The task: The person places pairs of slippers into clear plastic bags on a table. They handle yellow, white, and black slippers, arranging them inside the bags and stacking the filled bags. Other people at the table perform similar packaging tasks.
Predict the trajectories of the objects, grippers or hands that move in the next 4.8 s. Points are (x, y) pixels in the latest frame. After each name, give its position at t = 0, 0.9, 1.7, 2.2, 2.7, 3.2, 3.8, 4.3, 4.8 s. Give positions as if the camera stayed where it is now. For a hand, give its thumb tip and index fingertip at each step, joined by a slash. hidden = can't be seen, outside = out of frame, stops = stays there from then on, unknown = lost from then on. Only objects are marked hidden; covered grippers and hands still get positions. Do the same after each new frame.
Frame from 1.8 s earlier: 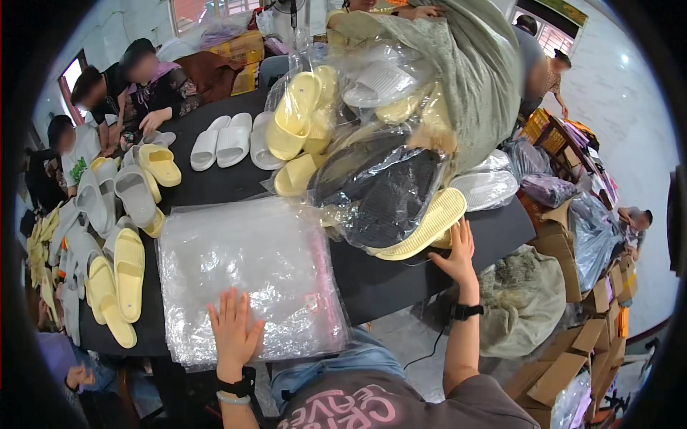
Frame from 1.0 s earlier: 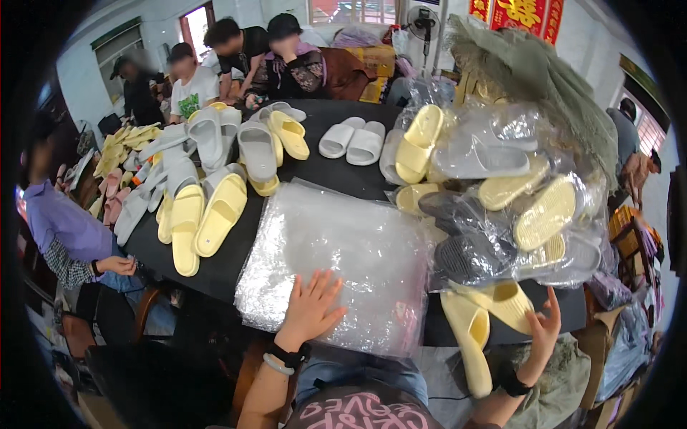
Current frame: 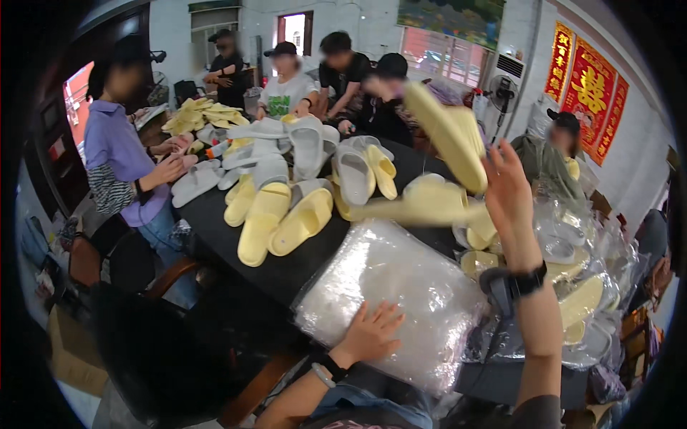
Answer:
pair of yellow slippers: (442, 166) (379, 158) stops
pair of black slippers: (510, 309) (510, 309) (510, 309) (544, 325) (449, 313) (406, 317) (415, 315) stops
clear plastic bag: (514, 311) (514, 311) (514, 311) (544, 325) (449, 313) (406, 318) (397, 318) (398, 321) (409, 319)
left hand: (399, 343)/(403, 316) (391, 343)/(394, 316) (391, 343)/(396, 315) (395, 344)/(397, 315) (397, 343)/(401, 317) (385, 342)/(393, 320) (369, 348)/(376, 325) (367, 347)/(373, 324) (375, 350)/(381, 331)
right hand: (501, 162)/(499, 141) (442, 354)/(456, 330) (521, 358)/(527, 337) (574, 368)/(587, 360) (499, 303)/(498, 287) (468, 341)/(477, 322) (451, 367)/(465, 349) (448, 369)/(451, 358) (464, 365)/(477, 344)

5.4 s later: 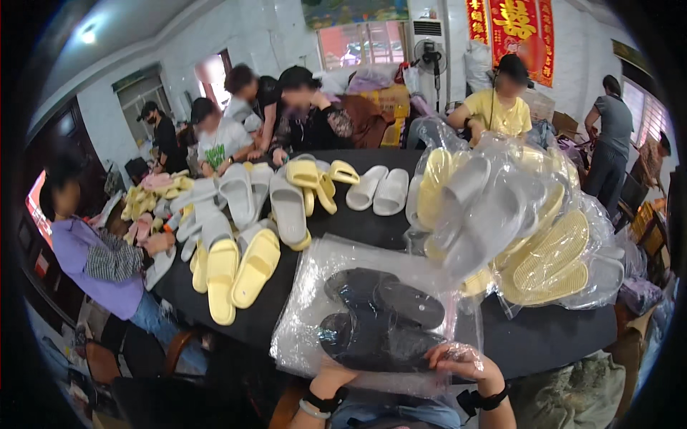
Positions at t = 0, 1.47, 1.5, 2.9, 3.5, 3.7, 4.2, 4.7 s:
pair of black slippers: (383, 320) (367, 320) (367, 319) (514, 335) (382, 323) (381, 322) (387, 323) (351, 319)
clear plastic bag: (392, 320) (375, 320) stops
left hand: (370, 355)/(367, 331) (306, 332)/(300, 313) (310, 331)/(304, 312) (346, 350)/(317, 321) (335, 351)/(317, 320) (329, 350)/(313, 323) (383, 344)/(384, 314) (351, 323)/(343, 309)
right hand: (438, 368)/(433, 359) (367, 335)/(353, 321) (366, 335)/(353, 322) (514, 363)/(511, 342) (372, 345)/(376, 320) (398, 353)/(395, 331) (427, 354)/(432, 331) (421, 361)/(426, 338)

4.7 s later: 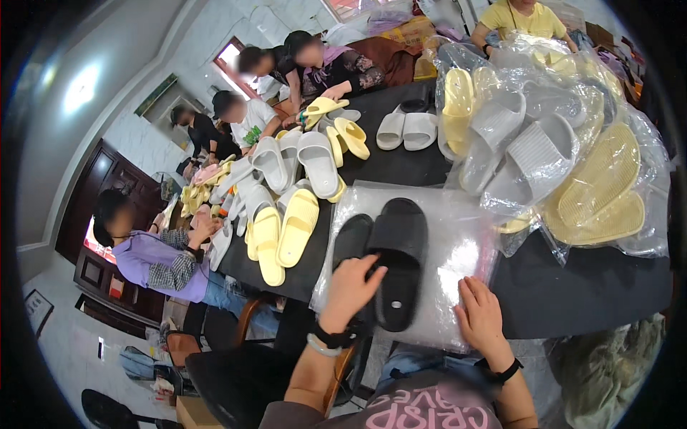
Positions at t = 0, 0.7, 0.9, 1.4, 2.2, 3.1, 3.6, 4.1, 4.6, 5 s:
pair of black slippers: (381, 266) (275, 217) (271, 220) stops
pair of light grey slippers: (515, 152) (515, 152) (515, 152) (515, 152) (515, 152) (473, 123) (406, 274) stops
clear plastic bag: (515, 152) (515, 152) (515, 152) (515, 152) (515, 152) (454, 105) (389, 269) (389, 269) (388, 271) (397, 271)
left hand: (383, 270)/(374, 256) (276, 221)/(273, 211) (278, 231)/(275, 217) (331, 257)/(326, 250) (349, 283)/(336, 253) (388, 287)/(377, 262) (388, 296)/(375, 263) (358, 299)/(352, 269) (296, 291)/(292, 277) (344, 284)/(336, 264)
right hand: (459, 309)/(464, 283) (461, 308)/(467, 282) (458, 308)/(465, 283) (489, 285)/(508, 259) (520, 235)/(539, 202) (543, 202)/(529, 174) (448, 211)/(436, 191) (473, 309)/(474, 294) (473, 290)/(471, 274) (426, 297)/(412, 288)

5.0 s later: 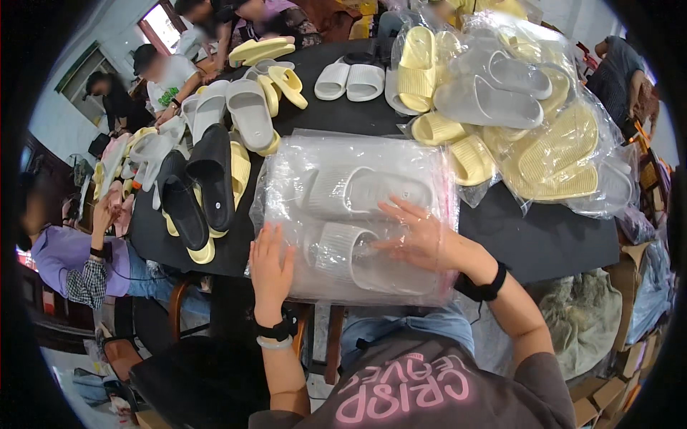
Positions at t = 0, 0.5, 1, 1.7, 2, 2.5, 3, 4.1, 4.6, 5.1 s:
pair of light grey slippers: (367, 231) (387, 229) (456, 250) (373, 210) (385, 214) (386, 215) (322, 211) (149, 149) (178, 140) (179, 142)
clear plastic bag: (360, 227) (372, 223) (374, 228) (366, 223) stops
left hand: (290, 250)/(278, 227) (307, 257)/(295, 230) (331, 257)/(308, 229) (352, 277)/(328, 244) (352, 274)/(324, 239) (401, 239)/(389, 205) (326, 220)/(315, 207) (138, 157)/(137, 153) (160, 139)/(157, 124) (253, 235)/(249, 224)
right hand: (396, 254)/(380, 245) (408, 257)/(394, 246) (480, 270)/(475, 268) (397, 240)/(392, 215) (401, 243)/(392, 215) (434, 266)/(439, 232) (429, 268)/(433, 234) (441, 268)/(437, 246) (442, 266)/(439, 248) (492, 245)/(502, 220)

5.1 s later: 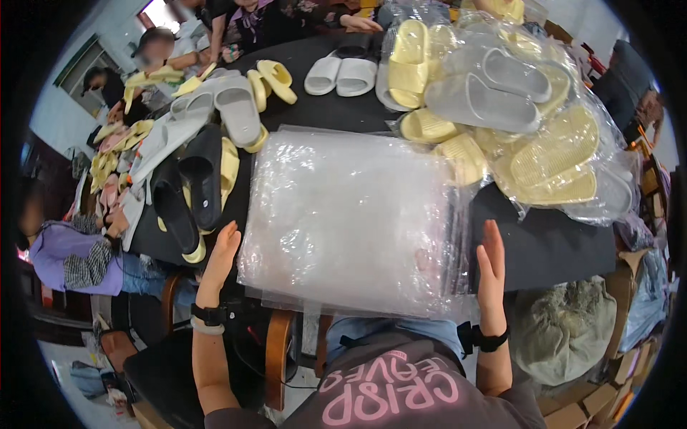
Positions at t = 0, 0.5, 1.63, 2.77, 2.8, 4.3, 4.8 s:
stack of clear plastic bags: (354, 223) (344, 218) (338, 223) (332, 273) (332, 273) (344, 202) (356, 227)
left hand: (237, 233)/(234, 222) (249, 218)/(253, 212) (233, 217)/(241, 219) (251, 323)/(255, 313) (249, 322)/(253, 313) (260, 222)/(264, 214) (274, 250)/(272, 236)
right hand: (479, 249)/(491, 222) (417, 247)/(447, 216) (416, 250)/(441, 216) (422, 314)/(445, 270) (421, 314)/(445, 270) (429, 195)/(423, 183) (442, 221)/(433, 213)

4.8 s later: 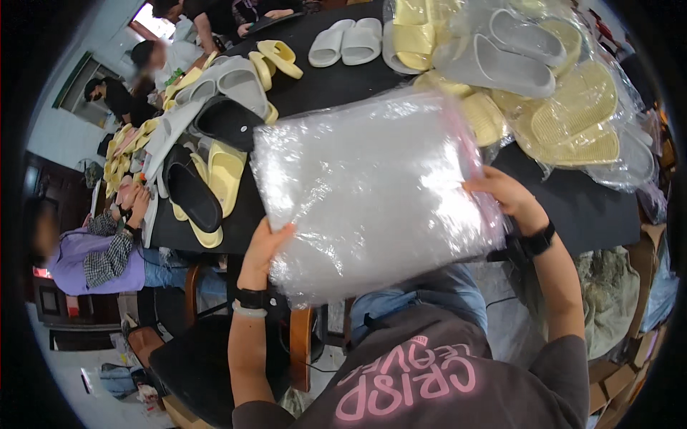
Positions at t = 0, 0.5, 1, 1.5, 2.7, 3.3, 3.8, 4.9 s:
stack of clear plastic bags: (376, 195) (376, 194) (372, 190) (372, 190) (373, 193) (370, 188) (361, 209) (150, 242)
left hand: (292, 224)/(290, 211) (299, 237)/(272, 207) (314, 245)/(300, 215) (310, 198)/(303, 160) (301, 238)/(305, 238) (279, 196)/(296, 198) (292, 253)/(303, 247) (164, 330)/(162, 316)
right hand: (465, 185)/(455, 178) (486, 196)/(495, 145) (419, 229)/(418, 189) (417, 231)/(420, 179) (457, 211)/(478, 171) (465, 209)/(485, 167) (477, 220)/(481, 185) (491, 201)/(483, 179)

